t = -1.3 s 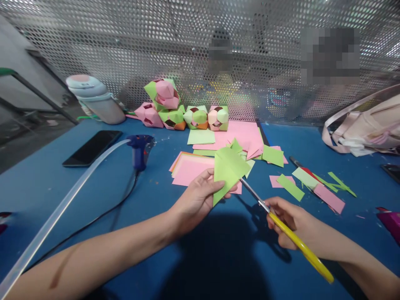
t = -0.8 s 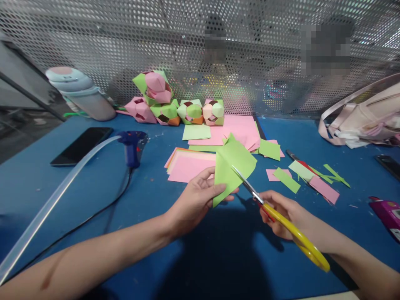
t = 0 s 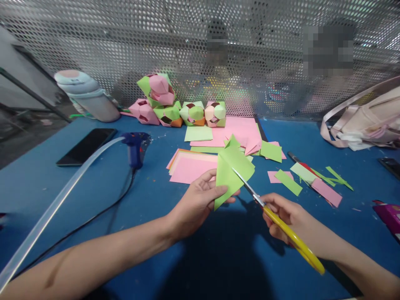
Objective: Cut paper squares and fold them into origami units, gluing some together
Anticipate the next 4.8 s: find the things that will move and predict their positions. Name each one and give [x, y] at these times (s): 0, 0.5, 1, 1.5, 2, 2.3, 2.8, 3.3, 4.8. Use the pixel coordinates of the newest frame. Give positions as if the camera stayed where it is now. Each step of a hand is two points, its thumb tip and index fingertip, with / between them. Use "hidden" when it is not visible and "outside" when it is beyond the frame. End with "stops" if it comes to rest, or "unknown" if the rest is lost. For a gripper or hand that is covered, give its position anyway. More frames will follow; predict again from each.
scissors with yellow and red handles: [266, 209] [264, 211] [264, 212] [264, 212] [264, 211] [268, 209] [269, 195] [267, 194] [274, 193]
green paper folded into a triangle: [227, 181] [229, 183] [232, 190] [234, 195] [236, 201] [233, 197] [235, 201] [240, 212] [232, 146]
green paper piece: [242, 163] [242, 168] [240, 169] [238, 171] [232, 175] [228, 177] [228, 177] [228, 177] [239, 181]
left hand: [231, 187]/[231, 172] [234, 193]/[235, 177] [236, 198]/[238, 184] [240, 204]/[243, 189] [241, 207]/[246, 194] [237, 205]/[242, 190] [237, 207]/[239, 183] [241, 216]/[244, 198] [233, 185]/[230, 190]
right hand: [260, 225]/[259, 208] [261, 236]/[256, 205] [259, 237]/[255, 206] [260, 236]/[255, 205] [257, 232]/[256, 207] [262, 231]/[259, 202] [267, 208]/[266, 188] [274, 205]/[269, 187] [280, 203]/[278, 188]

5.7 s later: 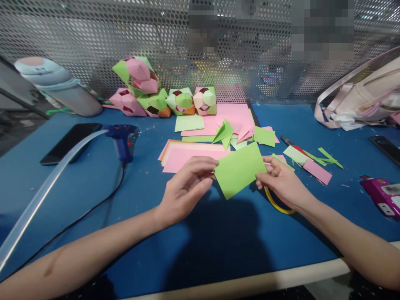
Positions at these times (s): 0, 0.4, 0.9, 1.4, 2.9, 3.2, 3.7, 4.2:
green paper piece: [240, 170] [236, 180] [233, 192] [241, 203] [240, 203] [239, 204] stops
left hand: [210, 180]/[216, 169] [217, 166]/[219, 161] [225, 177]/[223, 168] [229, 179]/[229, 174] [218, 184]/[223, 188] [217, 184]/[222, 189] stops
right hand: [256, 174]/[254, 162] [255, 175]/[249, 171] [252, 170]/[244, 169] [250, 180]/[245, 180] [248, 197]/[241, 197] [246, 205]/[240, 206] [246, 209]/[239, 209] [246, 210]/[241, 210]

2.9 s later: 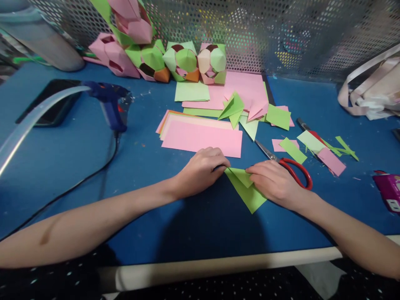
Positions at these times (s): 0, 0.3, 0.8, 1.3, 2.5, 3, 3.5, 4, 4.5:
left hand: [224, 165]/[229, 170] [223, 165]/[227, 170] [221, 166]/[227, 171] [220, 167]/[227, 171] [220, 167]/[226, 172] [234, 188]/[236, 189] [245, 219]/[246, 195] [243, 218]/[245, 194] [241, 217]/[245, 194]
right hand: [256, 182]/[248, 181] [253, 190]/[246, 190] [253, 194]/[244, 193] [253, 194]/[246, 193] [255, 198]/[249, 196] [258, 201]/[251, 197] [255, 202]/[251, 196] [255, 202]/[251, 198] [251, 201]/[250, 199]

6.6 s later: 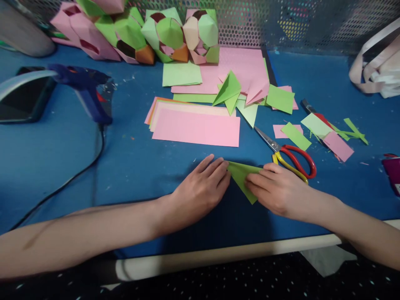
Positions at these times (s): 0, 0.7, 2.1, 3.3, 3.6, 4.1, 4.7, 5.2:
scissors with yellow and red handles: [279, 151] [279, 151] [279, 151] [279, 152] [277, 152] [280, 146] [296, 142] [290, 157]
green paper piece: [244, 178] [244, 178] [246, 181] [259, 182] [258, 180] [261, 181] [256, 158] [247, 117]
left hand: [222, 183]/[229, 175] [237, 197]/[236, 175] [243, 199]/[237, 168] [244, 179]/[251, 161] [239, 176]/[249, 157] [252, 185]/[258, 167] [260, 160]/[257, 159] [249, 121]/[250, 105]
right hand: [255, 190]/[251, 188] [252, 192]/[246, 186] [252, 181]/[242, 166] [296, 166]/[289, 163] [296, 165]/[286, 160] [292, 158]/[289, 136] [302, 156]/[292, 135] [295, 170]/[284, 149]

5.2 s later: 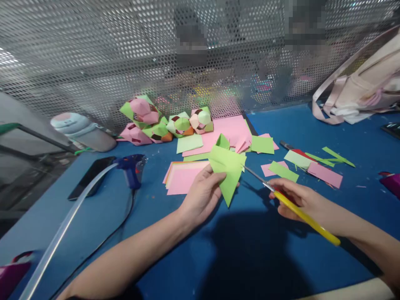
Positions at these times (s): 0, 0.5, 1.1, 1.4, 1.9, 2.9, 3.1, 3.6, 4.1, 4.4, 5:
scissors with yellow and red handles: [276, 193] [272, 199] [272, 196] [274, 204] [272, 206] [271, 207] [270, 207] [268, 209] [268, 210] [268, 207] [270, 200]
green paper piece: [228, 171] [234, 178] [234, 177] [235, 180] [234, 182] [236, 187] [237, 189] [240, 198] [240, 198] [243, 202] [226, 186]
left hand: [229, 174]/[229, 162] [238, 178]/[237, 165] [235, 184]/[236, 170] [239, 183]/[237, 170] [239, 183]/[236, 168] [241, 187]/[235, 172] [242, 188]/[235, 173] [247, 194]/[240, 177] [248, 195]/[242, 180] [251, 198]/[245, 183] [229, 182]/[228, 170]
right hand: [275, 206]/[267, 187] [273, 211]/[263, 196] [281, 204]/[268, 203] [275, 220]/[264, 201] [273, 221]/[263, 201] [271, 222]/[262, 203] [269, 222]/[263, 205] [266, 224]/[259, 206] [267, 223]/[260, 207] [265, 221]/[259, 206] [279, 206]/[268, 194]

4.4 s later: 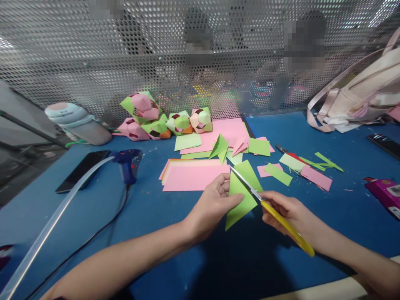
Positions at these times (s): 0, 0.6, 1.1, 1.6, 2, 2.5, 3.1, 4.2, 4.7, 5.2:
scissors with yellow and red handles: [263, 203] [265, 198] [267, 192] [275, 196] [267, 175] [254, 174] stops
green paper piece: [238, 200] [223, 184] [207, 148] stops
small green paper offcut: [249, 176] hidden hidden [286, 210] stops
pink rectangular paper sheet: [195, 178] [195, 178] [195, 178] [195, 178] [195, 178] [195, 178] [176, 185] [183, 194] [192, 210] [205, 200]
left hand: [247, 195]/[242, 181] [227, 180]/[225, 168] [203, 143]/[196, 131] [210, 186]/[210, 173] [209, 189]/[206, 173] [209, 188]/[206, 172] [208, 192]/[209, 180] [203, 195]/[207, 195] [216, 239]/[217, 227] [208, 189]/[213, 188]
right hand: [259, 217]/[254, 204] [273, 206]/[263, 194] [276, 198]/[266, 187] [279, 201]/[271, 192] [273, 180]/[269, 167] [250, 179]/[250, 172] [229, 182]/[226, 183] [252, 195]/[242, 194] [231, 192]/[232, 194] [233, 184]/[229, 186]

